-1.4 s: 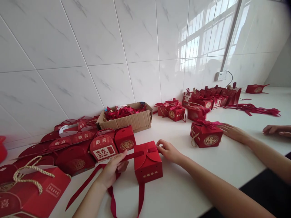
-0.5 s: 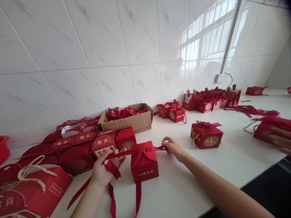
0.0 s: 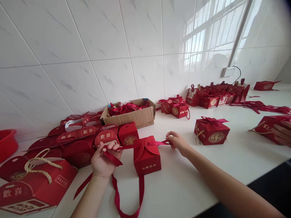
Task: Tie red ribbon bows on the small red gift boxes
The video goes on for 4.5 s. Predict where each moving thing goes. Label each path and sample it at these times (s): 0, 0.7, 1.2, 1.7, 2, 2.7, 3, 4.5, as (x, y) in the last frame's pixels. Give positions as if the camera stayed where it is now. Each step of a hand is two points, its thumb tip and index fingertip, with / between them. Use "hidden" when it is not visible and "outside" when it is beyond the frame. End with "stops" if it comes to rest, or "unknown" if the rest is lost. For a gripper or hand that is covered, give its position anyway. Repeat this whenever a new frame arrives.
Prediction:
red satin ribbon: (149, 144) (147, 141) (134, 141) (138, 142) (137, 142) (138, 140) (137, 141) (145, 109)
left hand: (104, 143)/(103, 153) (113, 128)/(116, 122) (116, 107)/(120, 104) (121, 107)/(122, 99) (126, 107)/(121, 97) (117, 97)/(117, 97) (114, 97)/(112, 98) (138, 108)/(125, 101)
right hand: (166, 139)/(167, 138) (166, 110)/(166, 109) (148, 99)/(141, 100) (151, 100)/(145, 93) (152, 97)/(146, 89) (153, 93)/(155, 78) (153, 92)/(159, 80) (140, 106)/(130, 109)

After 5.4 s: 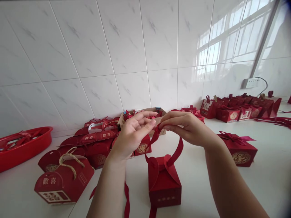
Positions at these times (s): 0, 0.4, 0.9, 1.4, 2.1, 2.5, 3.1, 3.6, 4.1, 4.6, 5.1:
small red gift box: (165, 183) (165, 183) (165, 183) (165, 183) (165, 183) (167, 175) (168, 176) (168, 175) (172, 178) stops
red satin ribbon: (157, 126) (157, 128) (156, 126) (161, 131) (164, 166) (165, 159) (166, 163) (167, 162) (168, 163) (171, 156) (173, 156)
left hand: (156, 120)/(159, 115) (157, 121)/(162, 128) (149, 112)/(151, 120) (150, 124)/(147, 127) (138, 166)/(134, 163) (159, 162)/(152, 154) (160, 162)/(155, 160) (160, 162)/(153, 168) (159, 162)/(148, 167) (159, 163)/(154, 165) (159, 161)/(153, 155)
right hand: (167, 128)/(157, 131) (167, 123)/(158, 126) (165, 129)/(164, 136) (182, 126)/(182, 137) (201, 156)/(197, 150) (168, 151)/(164, 148) (170, 154)/(179, 157) (170, 151)/(178, 155) (174, 154)/(189, 165) (180, 151)/(176, 154) (179, 150)/(172, 145)

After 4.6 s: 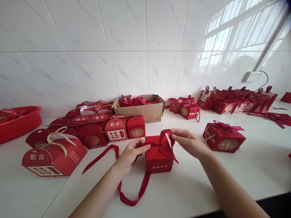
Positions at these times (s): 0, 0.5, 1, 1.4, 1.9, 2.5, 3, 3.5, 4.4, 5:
small red gift box: (159, 156) (159, 156) (159, 156) (159, 156) (159, 156) (159, 156) (159, 156) (159, 156) (162, 166) (162, 165)
red satin ribbon: (162, 140) (164, 139) (165, 141) (162, 141) (163, 144) (160, 143) (165, 147) (162, 145) (156, 144) (157, 145)
left hand: (150, 146)/(145, 147) (150, 143)/(144, 139) (169, 126)/(165, 128) (153, 135)/(148, 140) (152, 143)/(141, 149) (149, 143)/(150, 144) (159, 141)/(170, 147) (158, 137)/(156, 140) (160, 148)/(157, 142) (153, 146)/(157, 147)
right hand: (172, 135)/(167, 137) (171, 134)/(165, 129) (169, 135)/(166, 131) (167, 137)/(166, 141) (166, 139)/(166, 145) (163, 142)/(161, 145) (162, 149)/(163, 156) (162, 141)/(164, 153) (161, 143)/(162, 140) (159, 147)/(159, 150)

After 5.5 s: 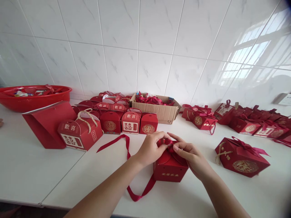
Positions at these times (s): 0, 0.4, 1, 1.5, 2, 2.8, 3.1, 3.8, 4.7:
small red gift box: (170, 166) (167, 165) (166, 170) (166, 169) (166, 169) (166, 167) (165, 164) (166, 166) (167, 166)
red satin ribbon: (170, 145) (172, 143) (173, 153) (168, 156) (167, 155) (169, 155) (172, 149) stops
left hand: (168, 143)/(170, 141) (172, 148)/(171, 146) (168, 151)/(171, 152) (165, 147)/(167, 149) (166, 146)/(163, 150) (171, 147)/(161, 149) (171, 141)/(162, 147) (174, 146)/(162, 145) (175, 144)/(165, 149)
right hand: (174, 145)/(171, 154) (175, 143)/(170, 151) (180, 140)/(175, 137) (180, 151)/(165, 154) (179, 151)/(166, 158) (180, 149)/(169, 158) (180, 143)/(178, 144) (179, 142)/(181, 141) (179, 140)/(182, 140)

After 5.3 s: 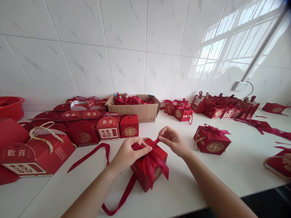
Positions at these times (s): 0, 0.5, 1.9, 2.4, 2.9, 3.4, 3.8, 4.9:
small red gift box: (149, 168) (149, 169) (152, 168) (153, 170) (153, 170) (151, 170) (150, 172) (176, 114)
red satin ribbon: (151, 150) (154, 151) (155, 152) (155, 153) (154, 153) (150, 155) (148, 155) (176, 106)
left hand: (153, 148)/(145, 152) (154, 150)/(147, 154) (154, 152)/(144, 155) (155, 154)/(143, 156) (149, 140)/(150, 151) (147, 139)/(148, 149) (146, 139)/(144, 148) (146, 155)/(149, 149)
right hand: (160, 137)/(162, 137) (158, 181)/(155, 166) (157, 142)/(159, 145) (160, 141)/(162, 144) (161, 139)/(157, 141) (151, 157)/(151, 157) (148, 164)/(148, 160) (163, 142)/(164, 135)

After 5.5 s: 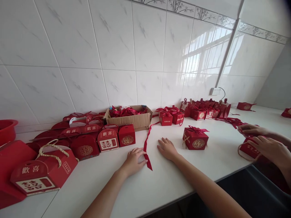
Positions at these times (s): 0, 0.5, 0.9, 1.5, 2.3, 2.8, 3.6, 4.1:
red satin ribbon: (145, 145) (147, 144) (148, 145) (150, 141) (157, 154) (164, 152) (164, 154) (159, 154)
small red gift box: (127, 136) (127, 136) (127, 136) (127, 136) (131, 136) (138, 151) (146, 159) (145, 159)
left hand: (147, 161)/(148, 155) (148, 156)/(145, 162) (148, 152)/(147, 161) (152, 155)/(152, 163) (132, 129)/(129, 130) (139, 141)/(133, 143) (143, 154)/(148, 145) (142, 144)/(142, 150)
right hand: (159, 146)/(159, 141) (158, 147)/(158, 141) (150, 152)/(146, 151) (159, 126)/(159, 126) (156, 131)/(155, 132) (154, 132)/(157, 138) (153, 145)/(158, 150) (149, 138)/(146, 144)

